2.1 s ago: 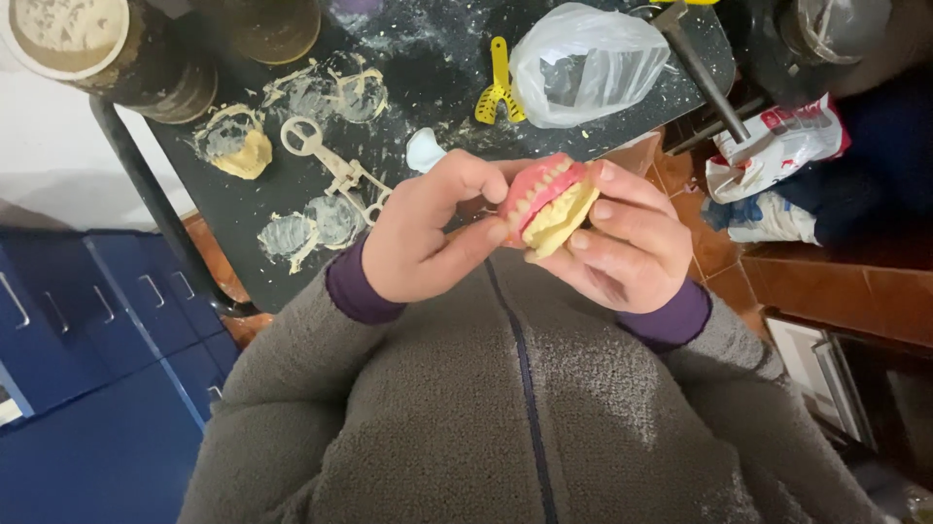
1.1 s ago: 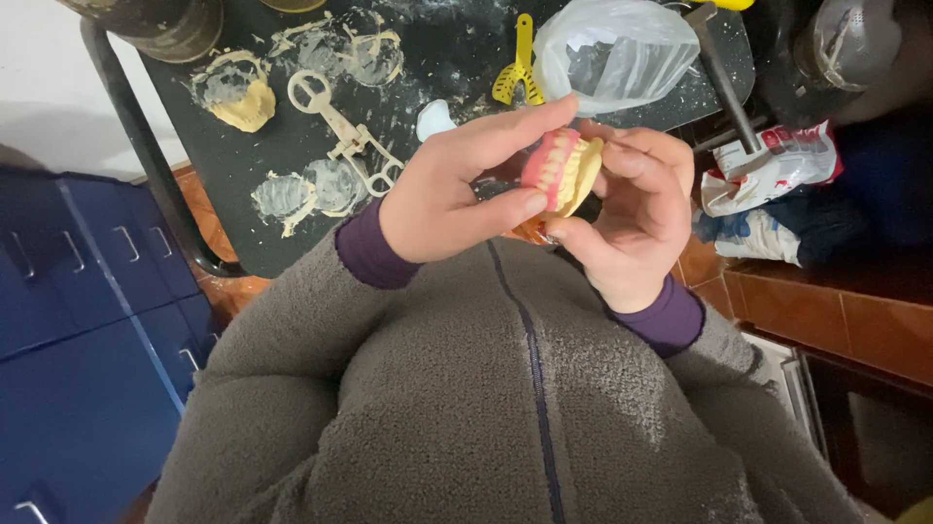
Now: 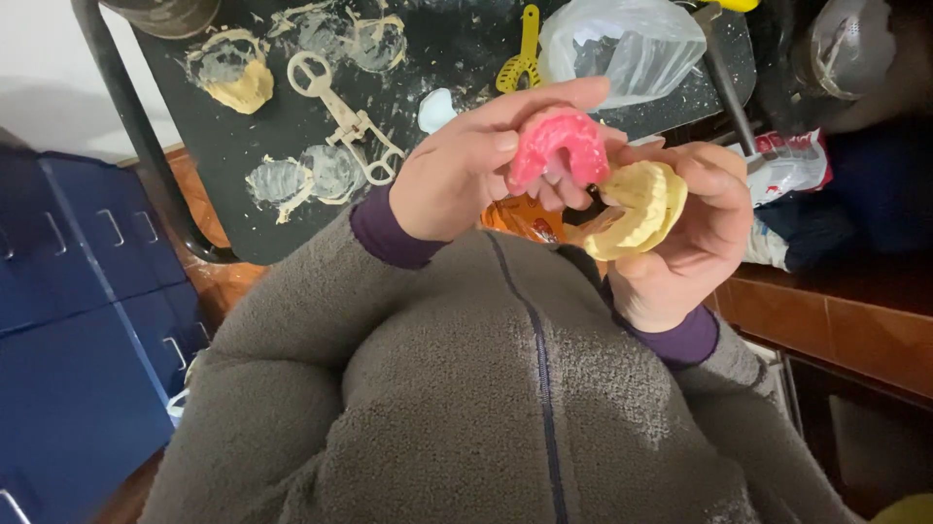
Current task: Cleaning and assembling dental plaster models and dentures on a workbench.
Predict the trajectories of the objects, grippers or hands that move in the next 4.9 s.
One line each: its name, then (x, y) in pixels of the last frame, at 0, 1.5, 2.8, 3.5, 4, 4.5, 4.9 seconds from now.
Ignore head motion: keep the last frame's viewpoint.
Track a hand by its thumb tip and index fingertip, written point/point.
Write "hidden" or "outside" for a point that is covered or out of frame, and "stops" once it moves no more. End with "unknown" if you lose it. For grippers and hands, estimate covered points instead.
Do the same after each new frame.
pink wax denture with teeth: (558, 147) (567, 150) (570, 160) (578, 153) (592, 171) (586, 187) (585, 186)
yellow plaster teeth model: (641, 208) (697, 188) (700, 195) (642, 196) (621, 198) stops
left hand: (515, 137)/(583, 95) (516, 137)/(586, 106) (525, 156)/(595, 119) (547, 177)/(591, 97) (566, 207)/(610, 113) (557, 217)/(610, 135) (563, 222)/(603, 133)
right hand: (619, 261)/(678, 180) (770, 217)/(707, 142) (777, 232)/(704, 155) (610, 257)/(702, 156) (564, 250)/(667, 182) (563, 256)/(656, 196) (560, 249)/(658, 195)

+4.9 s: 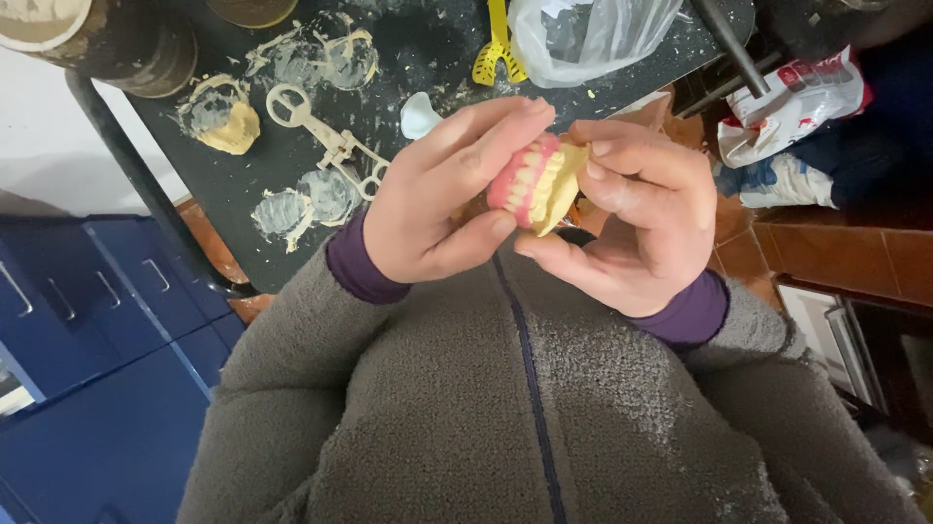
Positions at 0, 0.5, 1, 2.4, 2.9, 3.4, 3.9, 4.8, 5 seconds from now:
pink wax denture with teeth: (522, 178) (515, 193) (521, 211) (529, 173) (526, 178) (531, 183) (539, 209) (534, 190) (551, 185)
yellow plaster teeth model: (557, 188) (545, 205) (547, 221) (544, 205) (537, 210) (533, 215) (540, 235) (539, 220) (551, 217)
left hand: (510, 217)/(526, 120) (496, 225)/(531, 142) (495, 236)/(538, 170) (538, 241)/(512, 150) (536, 239)/(508, 152) (546, 236)/(521, 149) (552, 247)/(546, 182) (532, 230)/(528, 154) (531, 233)/(541, 147)
right hand: (516, 244)/(590, 177) (508, 256)/(563, 204) (506, 269)/(557, 232) (554, 236)/(557, 142) (548, 239)/(551, 156) (558, 226)/(565, 145) (551, 228)/(563, 164) (544, 233)/(560, 154) (548, 239)/(583, 139)

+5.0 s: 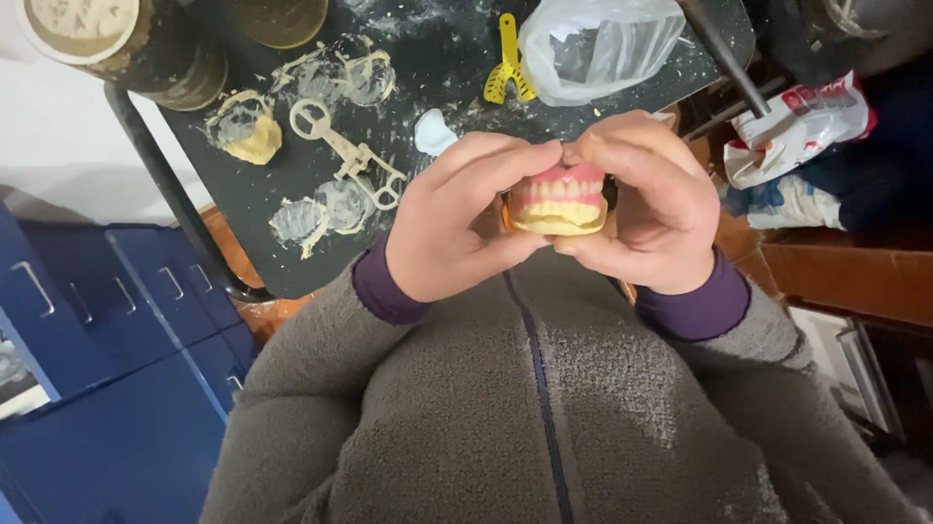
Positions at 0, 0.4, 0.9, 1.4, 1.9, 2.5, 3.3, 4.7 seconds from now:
left hand: (539, 234)/(548, 150) (561, 251)/(543, 155) (556, 258)/(534, 166) (538, 235)/(533, 155) (542, 229)/(527, 162) (547, 229)/(535, 169) (545, 200)/(540, 159) (575, 206)/(575, 162)
right hand: (555, 238)/(589, 142) (566, 237)/(580, 163) (568, 243)/(571, 182) (562, 259)/(580, 147) (550, 260)/(620, 147) (551, 264)/(613, 164) (561, 231)/(603, 136) (561, 204)/(591, 145)

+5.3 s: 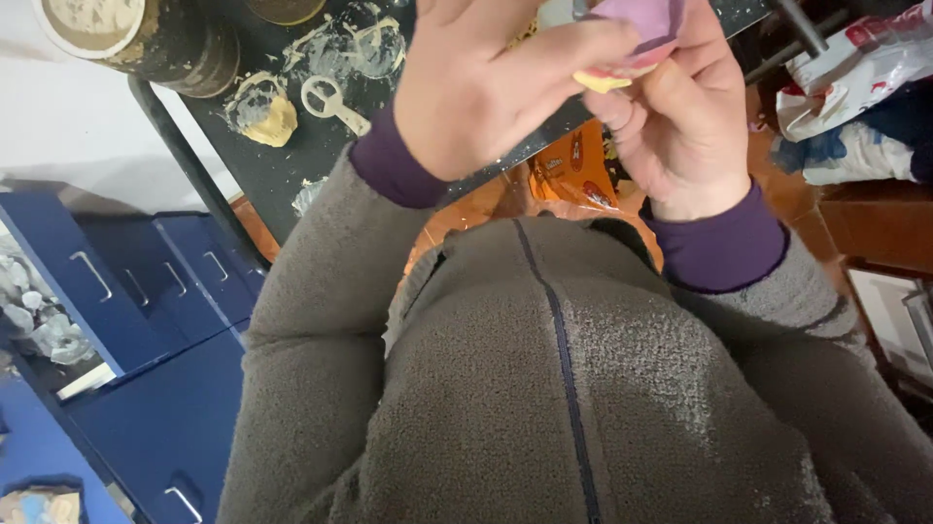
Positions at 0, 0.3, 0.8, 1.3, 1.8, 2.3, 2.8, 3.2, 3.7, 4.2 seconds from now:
pink wax denture with teeth: (636, 32) (668, 45) (686, 72) (606, 60) (596, 77) (563, 99) (593, 137) (589, 157) (577, 178) (534, 207)
yellow plaster teeth model: (601, 79) (621, 80) (630, 98) (606, 109) (610, 97) (567, 129) (594, 173) (592, 191) (578, 207) (567, 218)
pale blue plaster model: (449, 93) (449, 93) (476, 104) hidden hidden (660, 73) (680, 142) (655, 164) (635, 177) (586, 222)
left hand: (569, 68)/(608, 26) (462, 84)/(444, 46) (464, 122)/(450, 94) outside (575, 117)/outside (573, 137)/(571, 32) (560, 171)/(564, 77) (552, 178)/(558, 87) (582, 186)/(561, 82) (588, 211)/(569, 81)
right hand: (657, 63)/(643, 8) (690, 93)/(700, 1) (691, 133)/(724, 19) (618, 121)/(650, 18) (587, 123)/(606, 23) (601, 136)/(607, 24) (568, 200)/(617, 55) (560, 233)/(594, 101) (534, 238)/(563, 125) (509, 247)/(688, 80)

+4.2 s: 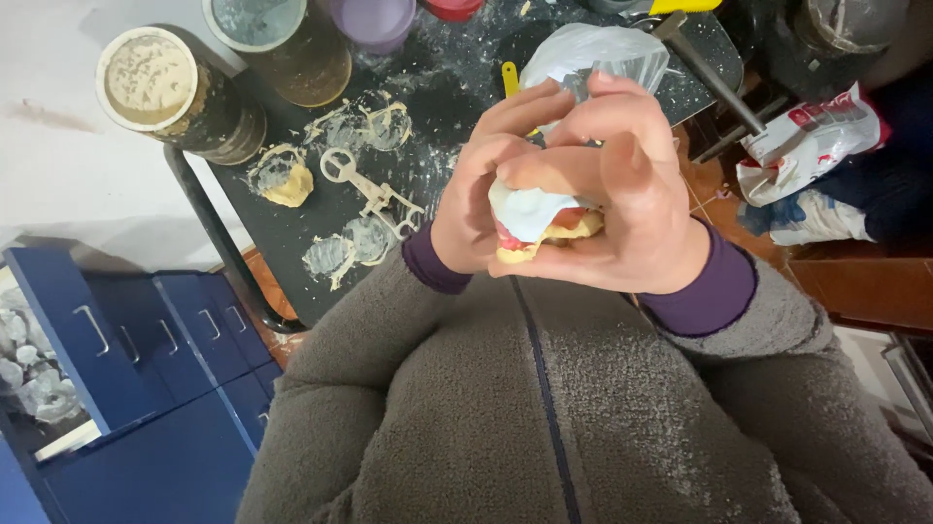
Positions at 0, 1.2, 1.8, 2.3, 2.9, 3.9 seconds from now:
pink wax denture with teeth: (513, 234) (500, 188) (272, 253) (345, 242) (406, 218) (422, 206)
yellow plaster teeth model: (539, 243) (506, 212) (286, 263) (356, 252) (413, 230) (430, 212)
pale blue plaster model: (531, 208) (497, 165) (258, 242) (334, 231) (399, 207) (407, 202)
plaster-covered metal dental articulator: (375, 194) (375, 194) (375, 194) (379, 185) (390, 178) (390, 178)
yellow dental impression tray: (512, 84) (512, 84) (512, 84) (512, 84) (512, 84) (547, 145)
left hand: (560, 243)/(534, 143) (505, 209)/(483, 157) (302, 268)/(247, 242) (364, 262)/(326, 231) (409, 245)/(391, 209) (435, 254)/(407, 215)
right hand: (495, 270)/(588, 127) (508, 219)/(503, 149) (431, 233)/(424, 199) (400, 251)/(401, 229) (504, 247)/(501, 232) (529, 197)/(530, 181)

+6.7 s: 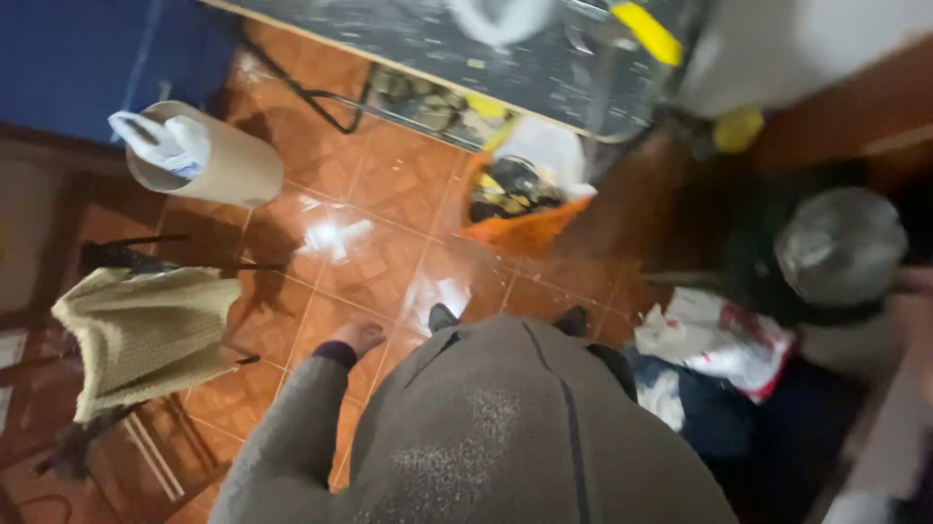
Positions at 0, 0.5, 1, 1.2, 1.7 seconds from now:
left hand: (387, 337)/(381, 328) (297, 375)/(293, 380) (214, 427)/(207, 458) (197, 408)/(202, 425) (304, 469)/(311, 486)
right hand: (864, 311)/(864, 306) (561, 291)/(563, 255) (317, 198)/(318, 177) (228, 175)/(223, 162) (221, 233)/(219, 218)

